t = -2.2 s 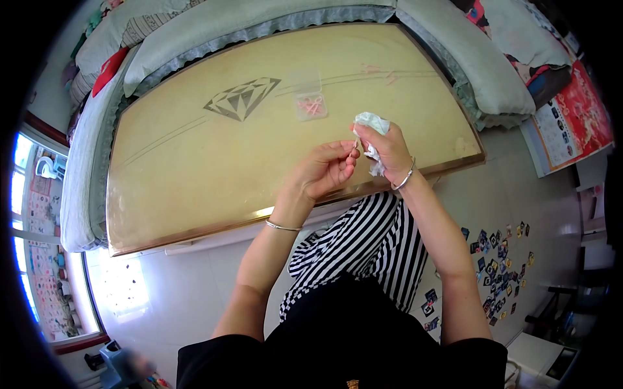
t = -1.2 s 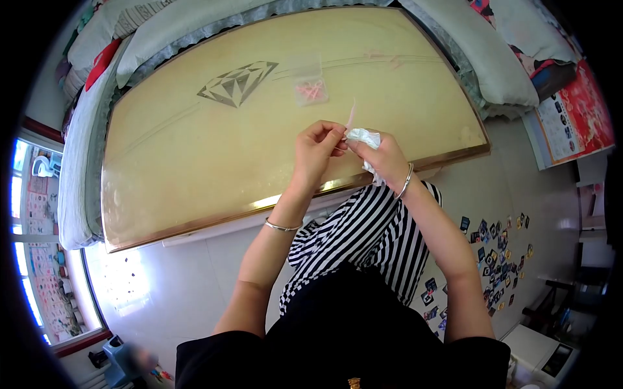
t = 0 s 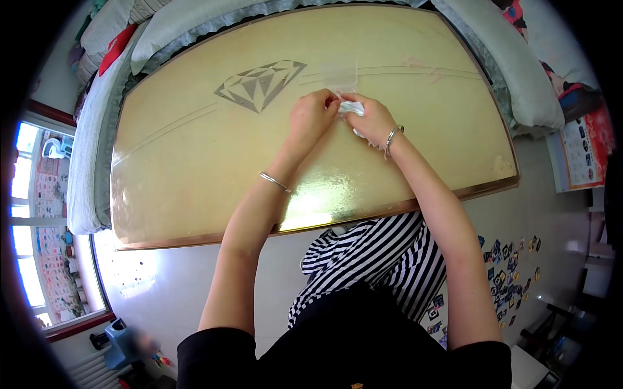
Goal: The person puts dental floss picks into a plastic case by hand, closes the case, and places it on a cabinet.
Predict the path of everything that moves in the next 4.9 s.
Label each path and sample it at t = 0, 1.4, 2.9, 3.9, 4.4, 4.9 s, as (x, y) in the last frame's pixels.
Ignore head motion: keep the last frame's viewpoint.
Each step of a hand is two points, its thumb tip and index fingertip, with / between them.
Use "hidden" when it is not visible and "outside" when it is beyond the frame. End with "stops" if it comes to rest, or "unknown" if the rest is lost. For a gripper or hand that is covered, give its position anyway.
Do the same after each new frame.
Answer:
crumpled white tissue: (352, 110) (462, 120) (449, 128) (438, 118) (417, 157) (397, 169)
pink dental floss pick: hidden hidden (435, 103) (418, 102) (391, 130) (379, 147)
left hand: (337, 102)/(333, 99) (428, 108)/(424, 104) (418, 130)/(418, 131) (407, 102)/(401, 100) (390, 144)/(387, 147) (373, 148)/(373, 148)
right hand: (347, 115)/(343, 98) (455, 111)/(454, 117) (442, 122)/(438, 126) (431, 108)/(430, 114) (411, 151)/(406, 155) (385, 165)/(381, 168)

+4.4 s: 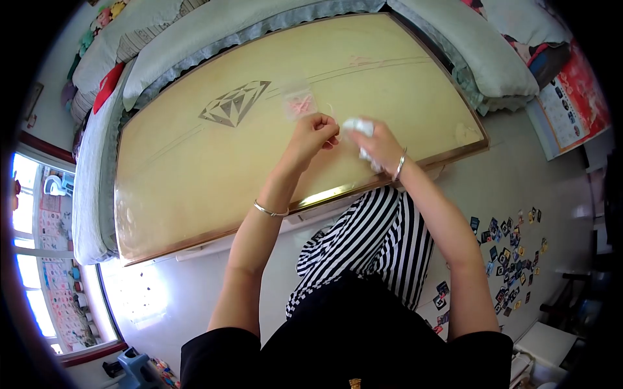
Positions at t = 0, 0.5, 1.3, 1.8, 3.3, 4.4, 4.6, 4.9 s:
crumpled white tissue: (360, 131) (344, 145) (334, 120) (331, 125) (315, 87) (346, 89) (372, 87) (389, 85)
pink dental floss pick: (331, 113) (322, 128) (314, 142) (310, 135) (287, 100) hidden hidden hidden
left hand: (337, 127)/(336, 131) (321, 133)/(323, 134) (313, 137)/(326, 136) (310, 139)/(315, 141) (292, 103)/(289, 99) (319, 109)/(320, 103) (348, 97)/(347, 94) (359, 76)/(358, 73)
right hand: (352, 127)/(351, 132) (331, 143)/(332, 147) (322, 118)/(324, 125) (318, 129)/(319, 130) (305, 90)/(307, 93) (333, 87)/(333, 91) (360, 81)/(361, 88) (378, 77)/(381, 84)

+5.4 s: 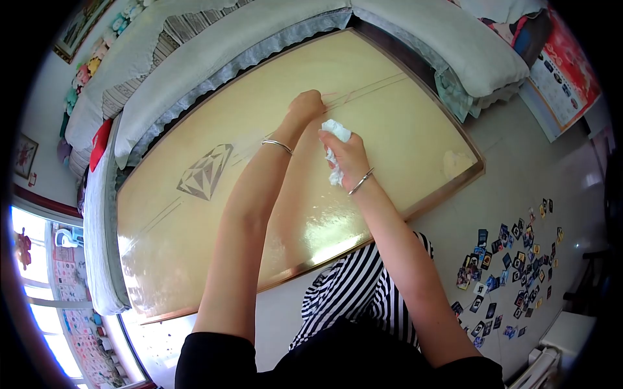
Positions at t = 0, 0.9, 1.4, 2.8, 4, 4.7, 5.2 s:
crumpled white tissue: (335, 137) (301, 176) (287, 209) (283, 225) (269, 184) (270, 150) (272, 163)
pink dental floss pick: hidden (288, 182) (272, 199) (267, 204) (250, 202) (250, 175) (255, 173)
left hand: (323, 108)/(317, 106) (285, 188)/(287, 187) (269, 216)/(270, 211) (260, 219)/(267, 218) (244, 204)/(252, 202) (248, 178)/(247, 177) (251, 181)/(249, 180)
right hand: (322, 133)/(325, 139) (295, 166)/(298, 174) (275, 212)/(292, 211) (268, 229)/(272, 221) (254, 184)/(261, 186) (260, 156)/(269, 152) (267, 169)/(269, 162)

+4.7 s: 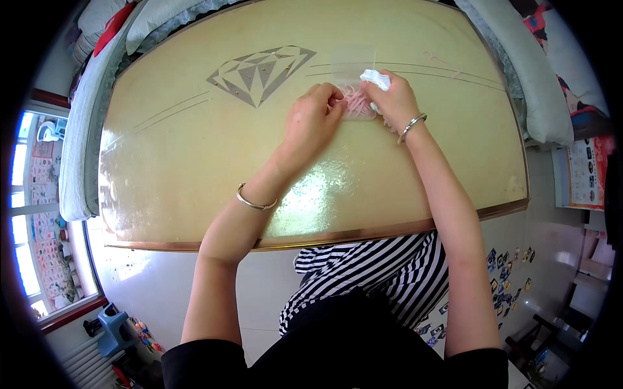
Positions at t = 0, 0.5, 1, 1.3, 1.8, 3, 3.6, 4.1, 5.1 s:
crumpled white tissue: (376, 83) (372, 99) (376, 97) (395, 92) (482, 124) (490, 113) (494, 116) (492, 100) (440, 182)
pink dental floss pick: (457, 74) (457, 74) (457, 74) (457, 74) (457, 74) hidden (460, 74) (468, 72) (425, 140)
left hand: (342, 103)/(338, 100) (344, 109)/(339, 105) (342, 106)/(338, 103) (356, 113)/(356, 106) (456, 120)/(454, 114) (453, 80)/(447, 79) (459, 74)/(454, 72) (465, 83)/(459, 82) (420, 175)/(418, 168)
right hand: (364, 84)/(369, 83) (366, 102)/(366, 95) (367, 99)/(371, 99) (387, 91)/(386, 93) (478, 112)/(470, 119) (502, 98)/(495, 102) (504, 103)/(496, 106) (497, 82)/(489, 88) (430, 175)/(416, 171)

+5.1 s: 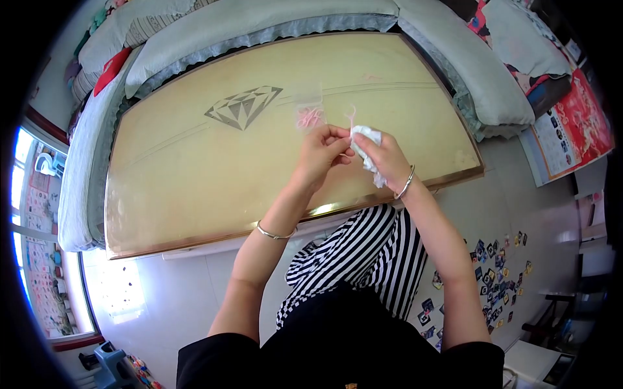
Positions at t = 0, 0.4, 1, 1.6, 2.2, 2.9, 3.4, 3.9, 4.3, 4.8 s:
crumpled white tissue: (366, 142) (362, 122) (354, 137) (341, 111) (326, 102) (323, 105) (323, 104) (323, 107) (330, 104) (325, 108)
pink dental floss pick: (351, 121) (340, 139) (335, 132) (303, 131) (303, 111) (306, 111) (307, 112) hidden hidden hidden
left hand: (349, 139)/(348, 137) (343, 150)/(351, 148) (331, 154)/(341, 149) (299, 135)/(306, 137) (301, 118)/(300, 112) (301, 117)/(301, 113) (298, 119)/(301, 113) stops
right hand: (355, 136)/(349, 140) (348, 123)/(348, 127) (341, 134)/(339, 126) (326, 112)/(328, 113) (317, 106)/(320, 106) (319, 109)/(313, 104) (319, 109)/(315, 103) (316, 112)/(316, 111) (322, 104)/(320, 103) (320, 114)/(314, 107)

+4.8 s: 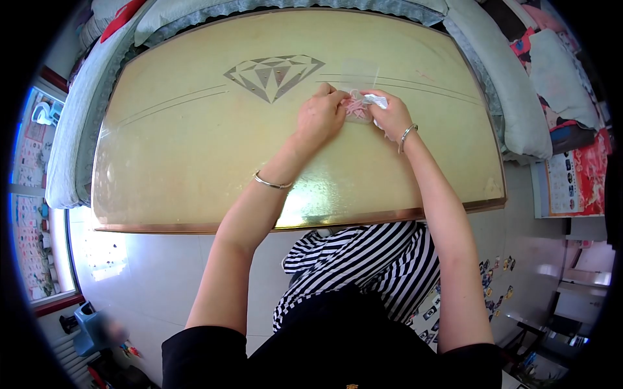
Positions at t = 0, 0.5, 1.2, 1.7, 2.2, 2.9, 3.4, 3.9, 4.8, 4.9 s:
crumpled white tissue: (377, 101) (369, 101) (376, 102) (377, 104) (430, 117) (452, 90) (466, 130) (425, 152) (415, 137) (413, 135)
pink dental floss pick: (423, 74) (423, 74) (423, 74) (423, 74) (423, 74) (426, 77) (432, 107) (407, 146) (394, 142) (396, 142)
left hand: (341, 104)/(348, 100) (342, 106)/(348, 99) (347, 106)/(350, 103) (351, 109)/(351, 106) (404, 124)/(403, 120) (425, 75)/(422, 72) (436, 103)/(427, 101) (408, 146)/(407, 143) (393, 139)/(399, 144) (393, 142)/(397, 145)
right hand: (370, 106)/(363, 96) (365, 106)/(358, 89) (369, 108)/(364, 97) (371, 108)/(369, 103) (423, 113)/(419, 112) (448, 85)/(446, 88) (469, 118)/(463, 120) (419, 143)/(413, 144) (405, 130)/(399, 132) (403, 128)/(398, 131)

